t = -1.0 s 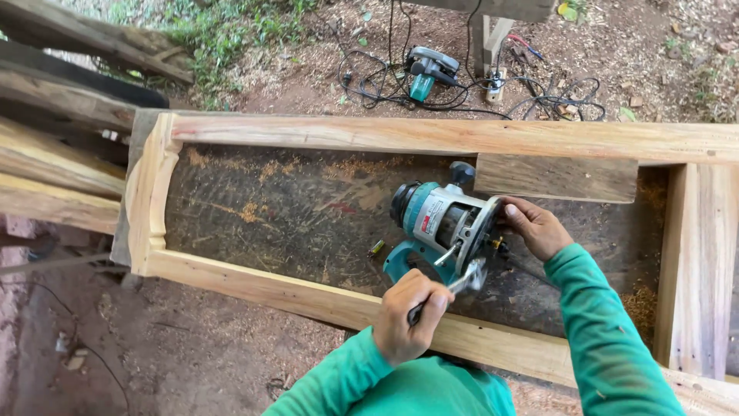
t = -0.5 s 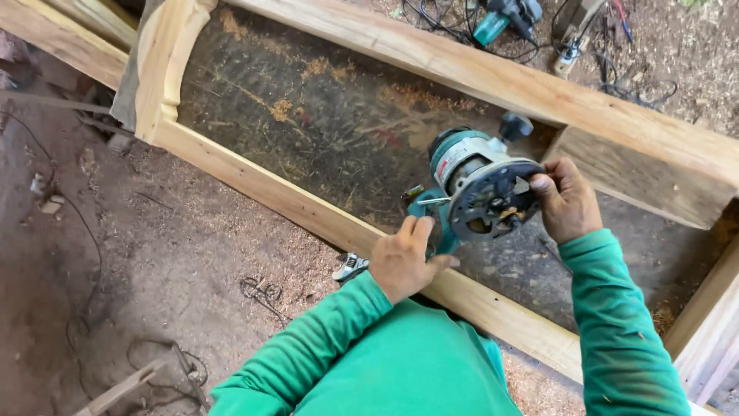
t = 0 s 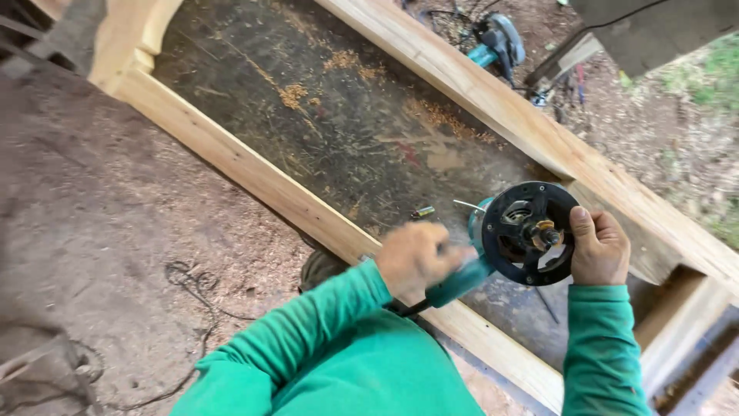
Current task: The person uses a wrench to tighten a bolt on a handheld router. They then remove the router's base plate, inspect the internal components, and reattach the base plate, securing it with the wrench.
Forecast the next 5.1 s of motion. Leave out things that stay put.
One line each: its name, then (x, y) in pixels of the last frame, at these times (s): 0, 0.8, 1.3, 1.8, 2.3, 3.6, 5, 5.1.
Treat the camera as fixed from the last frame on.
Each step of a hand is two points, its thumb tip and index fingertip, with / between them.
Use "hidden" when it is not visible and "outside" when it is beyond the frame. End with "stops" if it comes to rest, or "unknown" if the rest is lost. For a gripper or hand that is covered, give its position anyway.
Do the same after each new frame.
teal handheld router: (514, 239) (516, 206) (503, 217) (504, 219) (513, 225) (516, 248) (525, 228) (524, 223)
adjustable metal wrench: (378, 236) (378, 180) stops
left hand: (470, 253)/(432, 259) (465, 244)/(462, 216) (471, 251)/(470, 226) (459, 240)/(453, 230) (477, 258)/(470, 230) (428, 191)/(411, 175) (494, 207)/(492, 208) (498, 207)/(486, 207)
right hand: (580, 211)/(574, 223) (574, 223)/(580, 215) (488, 262)/(536, 199) (575, 260)/(574, 241) (628, 229)/(625, 223) (585, 229)/(577, 215) (510, 284)/(538, 254) (516, 277)/(544, 258)

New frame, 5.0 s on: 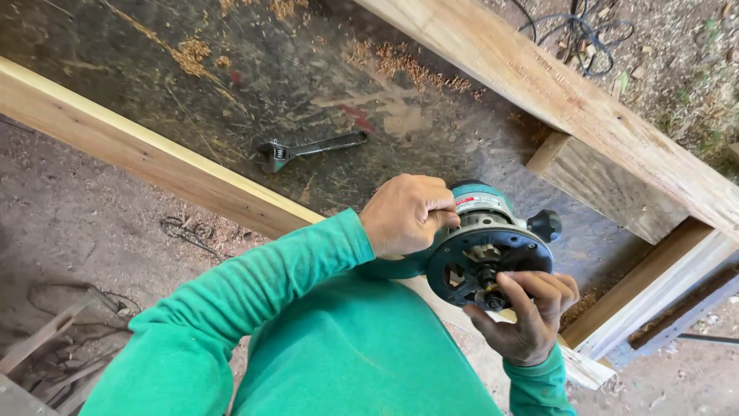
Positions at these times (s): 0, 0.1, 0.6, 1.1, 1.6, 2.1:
teal handheld router: (485, 245) (485, 238) (481, 234) (468, 247) (453, 250) (453, 260)
adjustable metal wrench: (309, 147) (309, 147) (309, 147) (309, 147) (309, 147) (298, 160)
left hand: (448, 218)/(445, 221) (453, 220)/(437, 224) (452, 217)/(441, 219) (449, 223)/(450, 219) (350, 159)/(328, 138) (327, 151)/(322, 143)
right hand: (460, 302)/(496, 276) (468, 294)/(503, 278) (460, 296)/(501, 280) (471, 245)/(452, 205) (467, 242)/(443, 225) (468, 245)/(441, 225)

